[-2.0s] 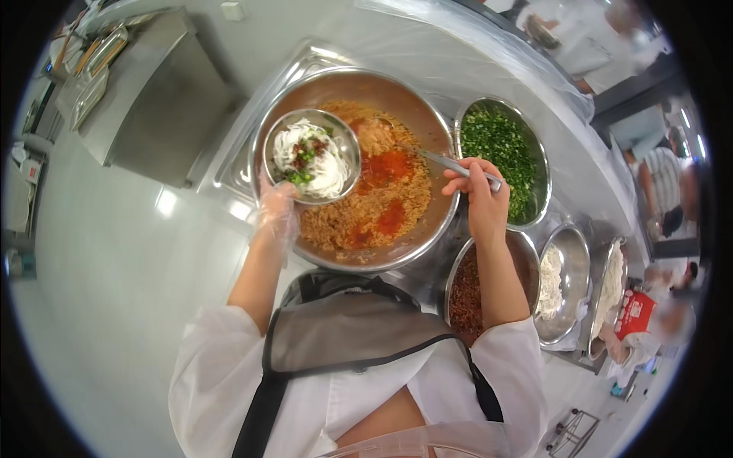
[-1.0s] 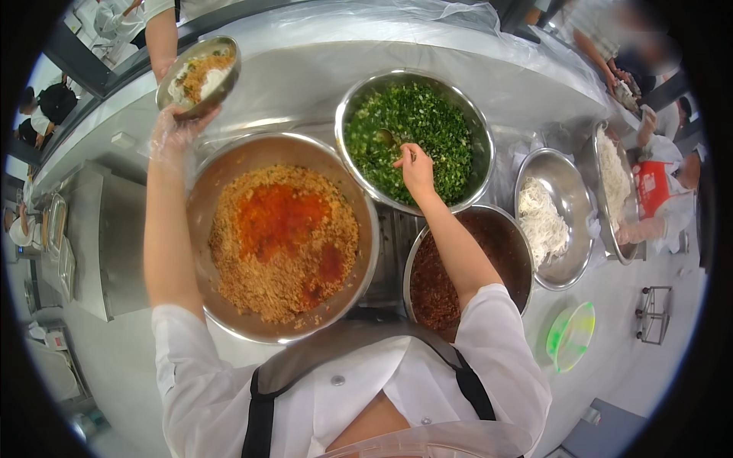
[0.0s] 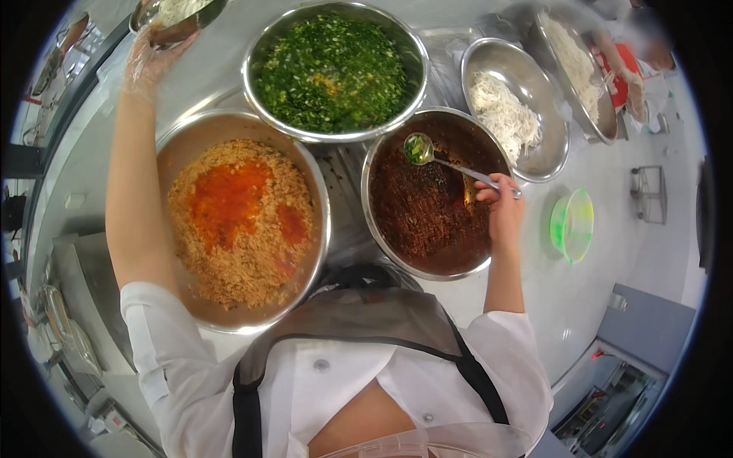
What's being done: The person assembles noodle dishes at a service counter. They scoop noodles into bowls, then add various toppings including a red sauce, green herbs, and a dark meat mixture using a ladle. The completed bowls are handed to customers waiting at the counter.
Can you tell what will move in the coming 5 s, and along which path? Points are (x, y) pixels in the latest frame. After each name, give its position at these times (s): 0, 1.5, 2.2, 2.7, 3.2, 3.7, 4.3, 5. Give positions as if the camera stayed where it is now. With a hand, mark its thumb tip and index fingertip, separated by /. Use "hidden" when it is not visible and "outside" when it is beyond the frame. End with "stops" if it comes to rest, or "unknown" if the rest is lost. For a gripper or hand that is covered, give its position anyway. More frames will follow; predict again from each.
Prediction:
metal ladle: (454, 166) (262, 197) (274, 220) (232, 239) (330, 77) (329, 80) (429, 105) (417, 204)
small steel noodle bowl: (180, 14) (234, 237) (180, 302) (213, 225) (130, 113) (91, 112) hidden hidden
left hand: (163, 25)/(165, 22) (241, 281)/(223, 253) (204, 332)/(196, 318) (221, 266)/(211, 240) (131, 158)/(135, 141) (86, 145)/(96, 134) (118, 73)/(133, 75) (131, 32)/(148, 32)
right hand: (503, 178)/(492, 177) (346, 247)/(329, 250) (285, 199)/(285, 203) (301, 268)/(276, 272) (338, 72)/(338, 72) (341, 72)/(337, 77) (490, 110)/(477, 110) (436, 215)/(430, 213)

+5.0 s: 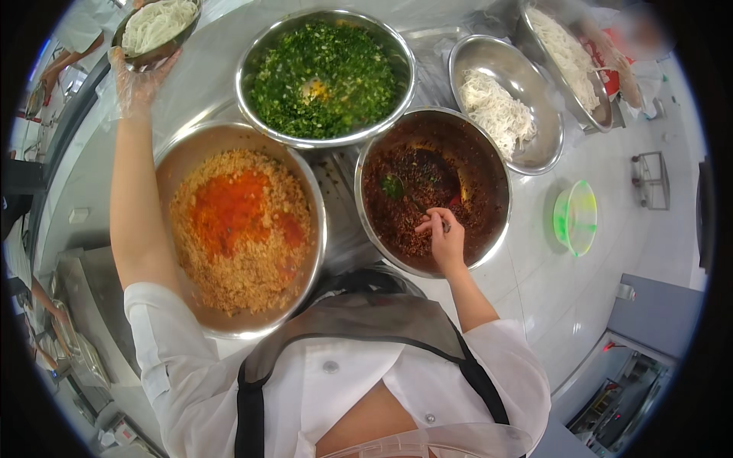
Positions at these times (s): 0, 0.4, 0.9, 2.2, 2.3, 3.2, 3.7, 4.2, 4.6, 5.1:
metal ladle: (415, 204) (422, 203) (458, 170) (264, 248) (265, 241) (253, 124) (326, 104) (347, 114) (345, 103) (351, 98)
small steel noodle bowl: (156, 30) (159, 59) (203, 175) (167, 344) (168, 342) (134, 281) (65, 170) (45, 138) hidden hidden
left hand: (133, 46)/(149, 45) (152, 99)/(155, 80) (207, 205)/(199, 170) (204, 344)/(194, 324) (207, 342)/(193, 322) (188, 249)/(174, 222) (104, 172)/(108, 158) (69, 135)/(77, 121) (122, 73)/(133, 68) (152, 11)/(172, 9)
right hand: (434, 214)/(428, 212) (452, 206)/(444, 206) (516, 188)/(503, 185) (273, 236)/(274, 236) (274, 215)/(274, 218) (305, 157)/(294, 153) (346, 119)/(344, 116) (360, 139)/(356, 137) (353, 123)/(351, 121) (354, 116)/(351, 114)

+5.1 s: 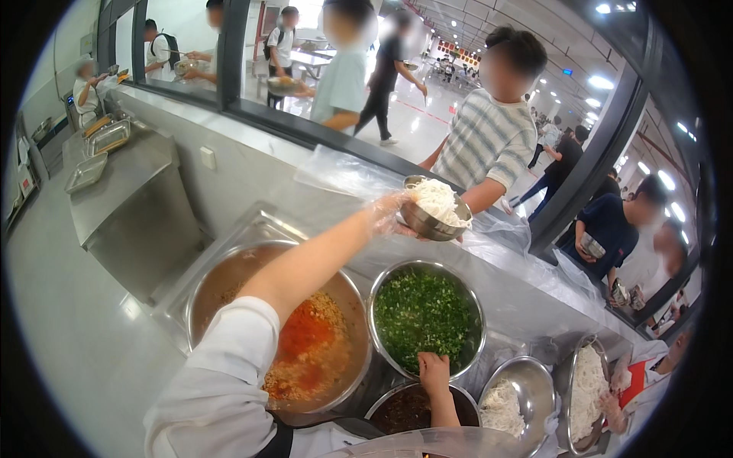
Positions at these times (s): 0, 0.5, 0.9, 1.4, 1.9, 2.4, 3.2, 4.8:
metal ladle: (428, 348) (443, 338) (424, 330) (452, 341) (427, 428) (409, 424) (435, 437) (343, 344)
small steel noodle bowl: (435, 208) (408, 267) (347, 315) (340, 340) (344, 363) (332, 367) (336, 375) (235, 321)
left hand: (412, 190)/(412, 194) (356, 256)/(364, 247) (285, 323)/(293, 307) (282, 341)/(293, 325) (287, 354)/(299, 339) (279, 354)/(290, 341) (291, 366)/(302, 350) (228, 343)/(216, 313)
right hand: (419, 359)/(419, 357) (448, 347)/(448, 344) (429, 336)/(427, 334) (474, 347)/(469, 345) (447, 440)/(442, 439) (409, 434)/(411, 431) outside/(451, 455) (378, 353)/(370, 352)

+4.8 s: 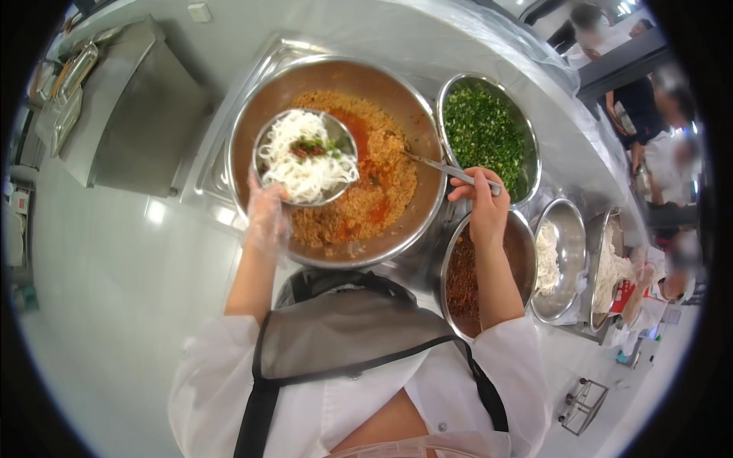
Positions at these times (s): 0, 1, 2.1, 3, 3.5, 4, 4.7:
metal ladle: (433, 164) (497, 131) (530, 181) (500, 277) (480, 270) (531, 262) (453, 182)
small steel noodle bowl: (305, 157) (423, 3) outside hidden hidden hidden hidden
small steel noodle bowl: hidden hidden (565, 4) (508, 3) (466, 12) (492, 165) (337, 165)
left hand: (286, 193)/(260, 163) (390, 12)/(385, 5) (463, 11)/(445, 23) (508, 1)/(493, 5) outside (419, 160)/(416, 140) (309, 191)/(295, 163)
right hand: (476, 173)/(464, 172) (495, 139)/(496, 136) (556, 204)/(550, 199) (505, 294)/(502, 291) (486, 285)/(482, 282) (550, 302)/(542, 294) (473, 211)/(466, 206)

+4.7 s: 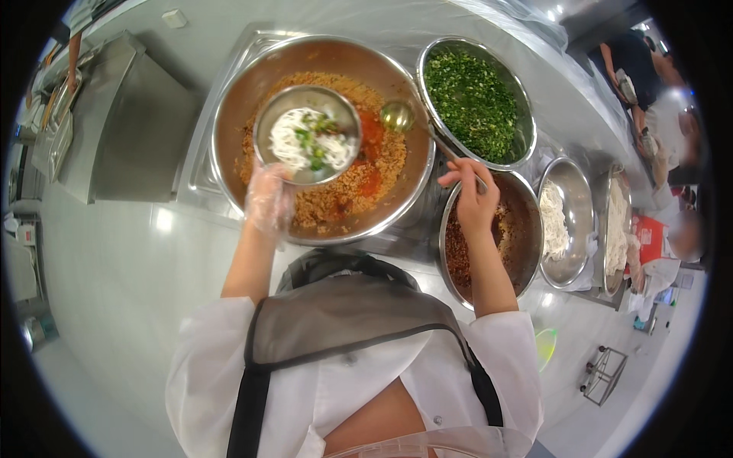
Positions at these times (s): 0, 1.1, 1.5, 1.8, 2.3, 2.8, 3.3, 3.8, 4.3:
metal ladle: (435, 140) (383, 155) (494, 101) (476, 107) (499, 111) (532, 185) (495, 230) (483, 232) (493, 244)
small steel noodle bowl: (307, 135) (344, 132) (388, 36) outside outside outside outside outside outside
left hand: (289, 170)/(274, 145) (318, 167)/(308, 137) (351, 62)/(351, 51) outside outside outside outside outside outside
right hand: (461, 168)/(453, 164) (412, 213)/(404, 199) (513, 114)/(505, 110) (479, 112)/(479, 111) (521, 118)/(514, 116) (567, 220)/(560, 215) (513, 244)/(507, 242) (497, 252)/(491, 248) (517, 270)/(510, 266)

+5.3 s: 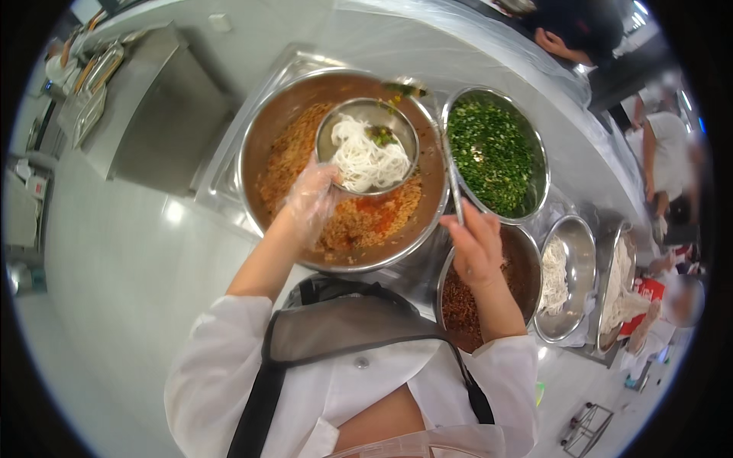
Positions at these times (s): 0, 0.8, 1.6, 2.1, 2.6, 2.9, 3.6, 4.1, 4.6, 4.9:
metal ladle: (447, 155) (382, 210) (476, 142) (491, 157) (509, 160) (525, 191) (503, 279) (477, 281) (491, 291) (524, 273)
small steel noodle bowl: (366, 147) (269, 169) (386, 142) (410, 9) (437, 9) (520, 31) hidden hidden hidden hidden
small steel noodle bowl: outside outside outside outside outside outside (471, 31) (424, 159) (436, 199) (442, 208)
left hand: (342, 176)/(337, 142) (257, 203)/(248, 176) (363, 168)/(360, 138) (389, 24)/(387, 20) (420, 10)/(422, 14) outside (419, 26)/(422, 25) (371, 171)/(373, 154) (379, 203)/(383, 182) (395, 217)/(395, 181)
right hand: (447, 227)/(451, 220) (414, 202)/(406, 205) (483, 214)/(480, 207) (497, 161)/(494, 161) (531, 174)/(525, 172) (556, 218)/(551, 215) (522, 301)/(516, 297) (483, 298)/(477, 294) (512, 317)/(506, 311) (538, 325)/(533, 315)

